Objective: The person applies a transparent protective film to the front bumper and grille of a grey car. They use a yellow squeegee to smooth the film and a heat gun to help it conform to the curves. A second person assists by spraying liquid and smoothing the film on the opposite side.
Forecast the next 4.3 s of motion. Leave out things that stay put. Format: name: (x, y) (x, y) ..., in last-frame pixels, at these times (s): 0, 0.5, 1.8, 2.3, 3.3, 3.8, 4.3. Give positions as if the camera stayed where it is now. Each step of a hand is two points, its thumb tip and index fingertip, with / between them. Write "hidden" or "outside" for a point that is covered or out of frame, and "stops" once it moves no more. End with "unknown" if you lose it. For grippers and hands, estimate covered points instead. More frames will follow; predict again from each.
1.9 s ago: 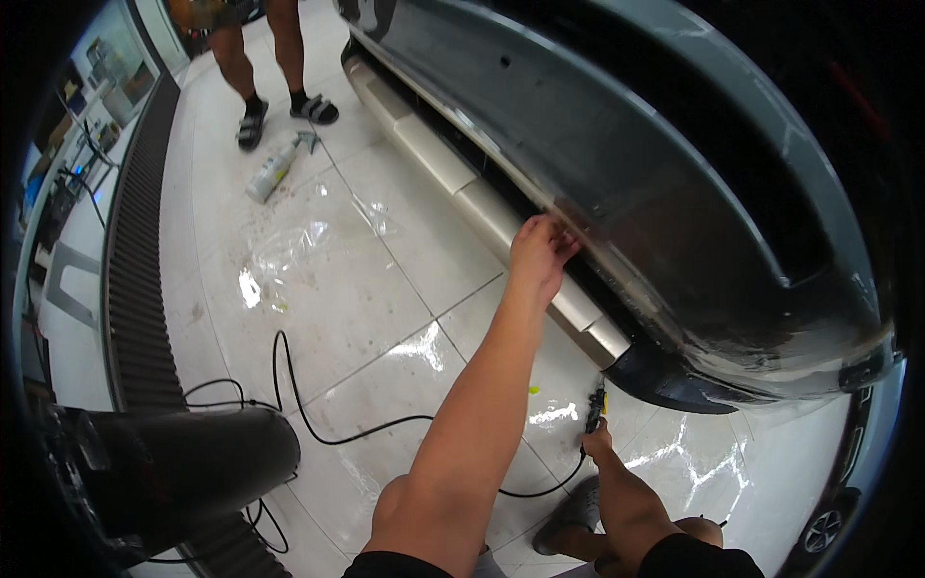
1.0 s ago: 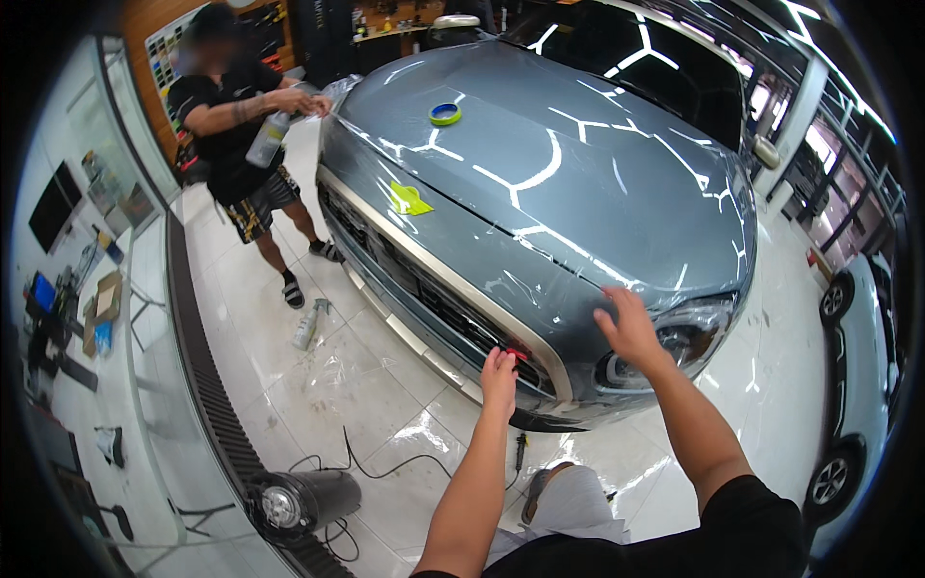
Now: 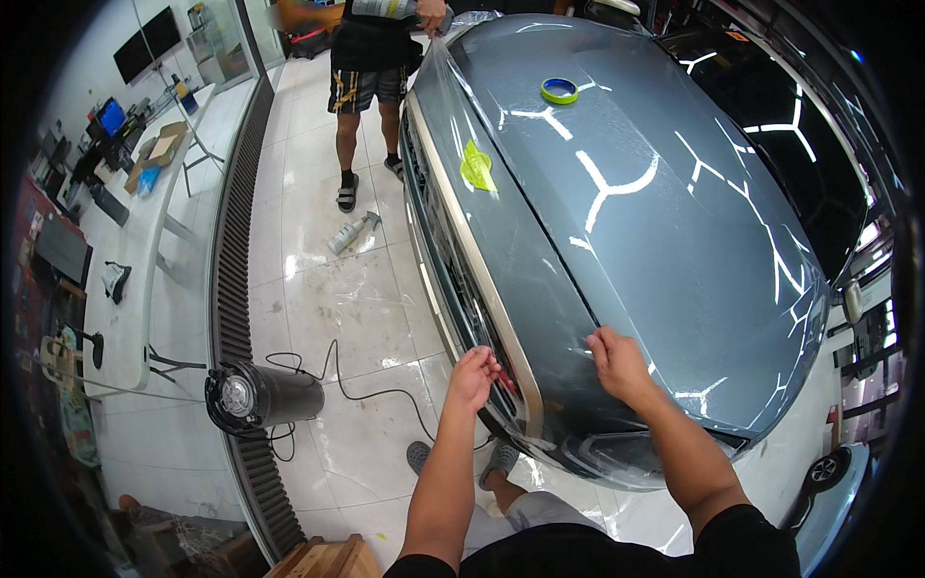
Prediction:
black and yellow spray wand with hose: hidden hidden hidden hidden (508, 432) (445, 457) (471, 480)
transparent protective film: (549, 335) (553, 357) (573, 398) (581, 392) (555, 358) stops
left hand: (482, 350)/(486, 355) (490, 352)/(492, 354) (507, 400)/(507, 401) (511, 403)/(512, 403) (349, 513)/(348, 513) (364, 514)/(360, 509) (440, 456)/(462, 454)
right hand: (590, 342)/(595, 344) (606, 364)/(612, 369) (640, 422)/(640, 428) (647, 413)/(654, 421) (503, 443)/(526, 441) (440, 470)/(454, 458) (489, 490)/(461, 460)

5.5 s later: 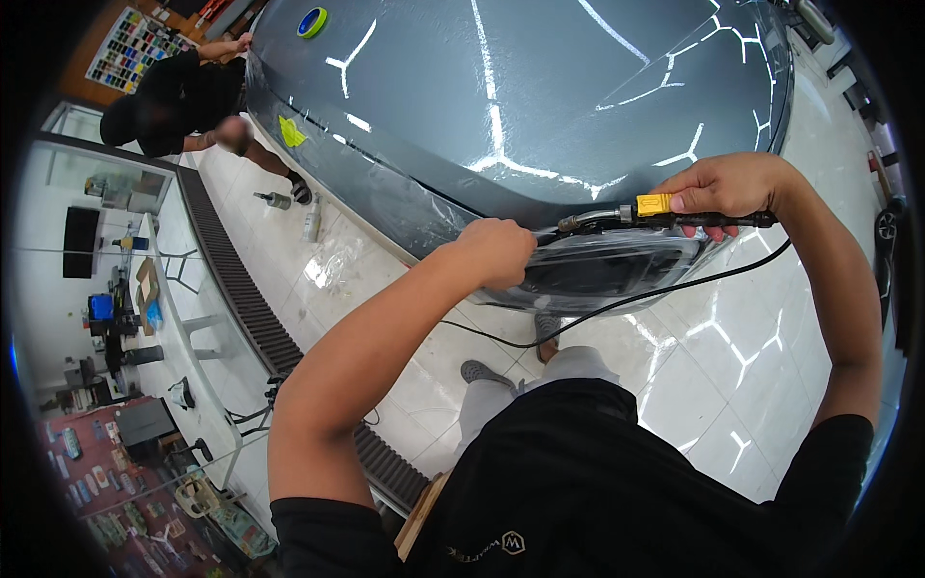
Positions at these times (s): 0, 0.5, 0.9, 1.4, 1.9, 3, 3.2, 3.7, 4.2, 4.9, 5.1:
black and yellow spray wand with hose: (662, 211) (640, 202) (570, 176) (469, 154) (377, 131) (468, 172) (530, 196) (603, 214) (594, 215) (655, 200) (663, 196)
transparent protective film: (484, 253) (467, 244) (417, 233) (398, 216) (368, 193) (393, 200) (410, 209) (455, 232) (457, 236) (444, 230) (427, 233)
left hand: (514, 263)/(511, 263) (494, 263)/(486, 263) (429, 248)/(428, 248) (379, 219)/(380, 222) (378, 217)/(382, 219) (437, 241)/(446, 236) (470, 250)/(475, 247) (496, 263)/(495, 266) (495, 275)/(493, 282) (503, 234)/(501, 236) (518, 236)/(514, 224)
right hand: (673, 203)/(653, 204) (653, 195)/(633, 200) (582, 165)/(564, 175) (493, 140)/(485, 154) (418, 116)/(415, 136) (530, 172)/(544, 197) (572, 189)/(583, 211) (605, 195)/(613, 211) (595, 198)/(612, 212) (669, 180)/(654, 180) (681, 179)/(667, 190)

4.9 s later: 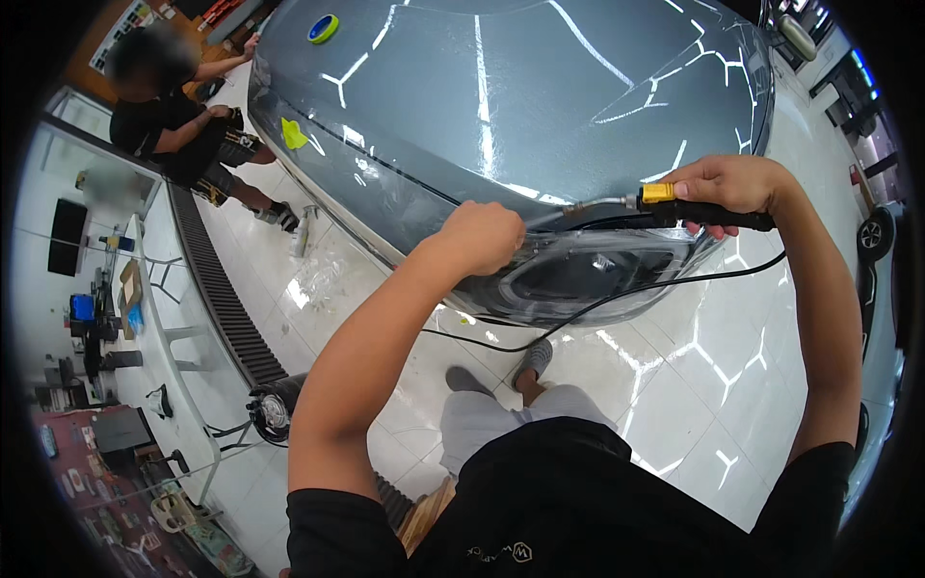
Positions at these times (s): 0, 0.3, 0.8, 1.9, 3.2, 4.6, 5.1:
black and yellow spray wand with hose: (665, 201) (675, 195) (328, 379) (269, 409) stops
transparent protective film: (448, 238) (431, 242) (417, 268) (421, 254) (459, 256) (439, 269) (439, 267)
left hand: (507, 244)/(504, 247) (522, 246)/(518, 234) (359, 406)/(352, 398) (436, 287)/(447, 288) (550, 306)/(539, 305) (585, 219)/(582, 223) (596, 211)/(592, 217)
right hand: (674, 185)/(657, 188) (685, 183)/(670, 196) (371, 408)/(359, 382) (543, 237)/(546, 227) (547, 235)/(554, 231) (501, 278)/(517, 306) (504, 283)/(522, 308)

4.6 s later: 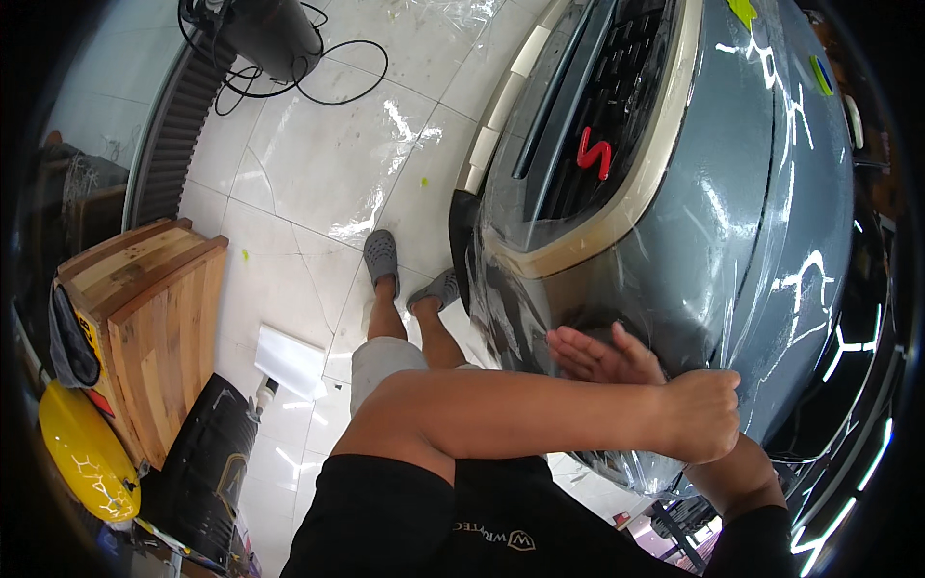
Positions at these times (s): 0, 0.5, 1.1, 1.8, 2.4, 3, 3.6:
transparent protective film: (672, 275) (667, 267) (659, 264) (696, 276) (714, 271) (715, 299) (726, 332)
left hand: (711, 445)/(704, 437) (713, 448)/(705, 442) (713, 450)/(708, 444) (718, 452)/(707, 440) (708, 460)/(691, 438) (685, 463)/(706, 419) (667, 437)/(681, 418)
right hand: (616, 326)/(561, 337) (604, 327)/(552, 338) (577, 299)/(529, 317) (739, 364)/(698, 365) (659, 452)/(655, 445) (682, 458)/(677, 448) (707, 421)/(710, 416)

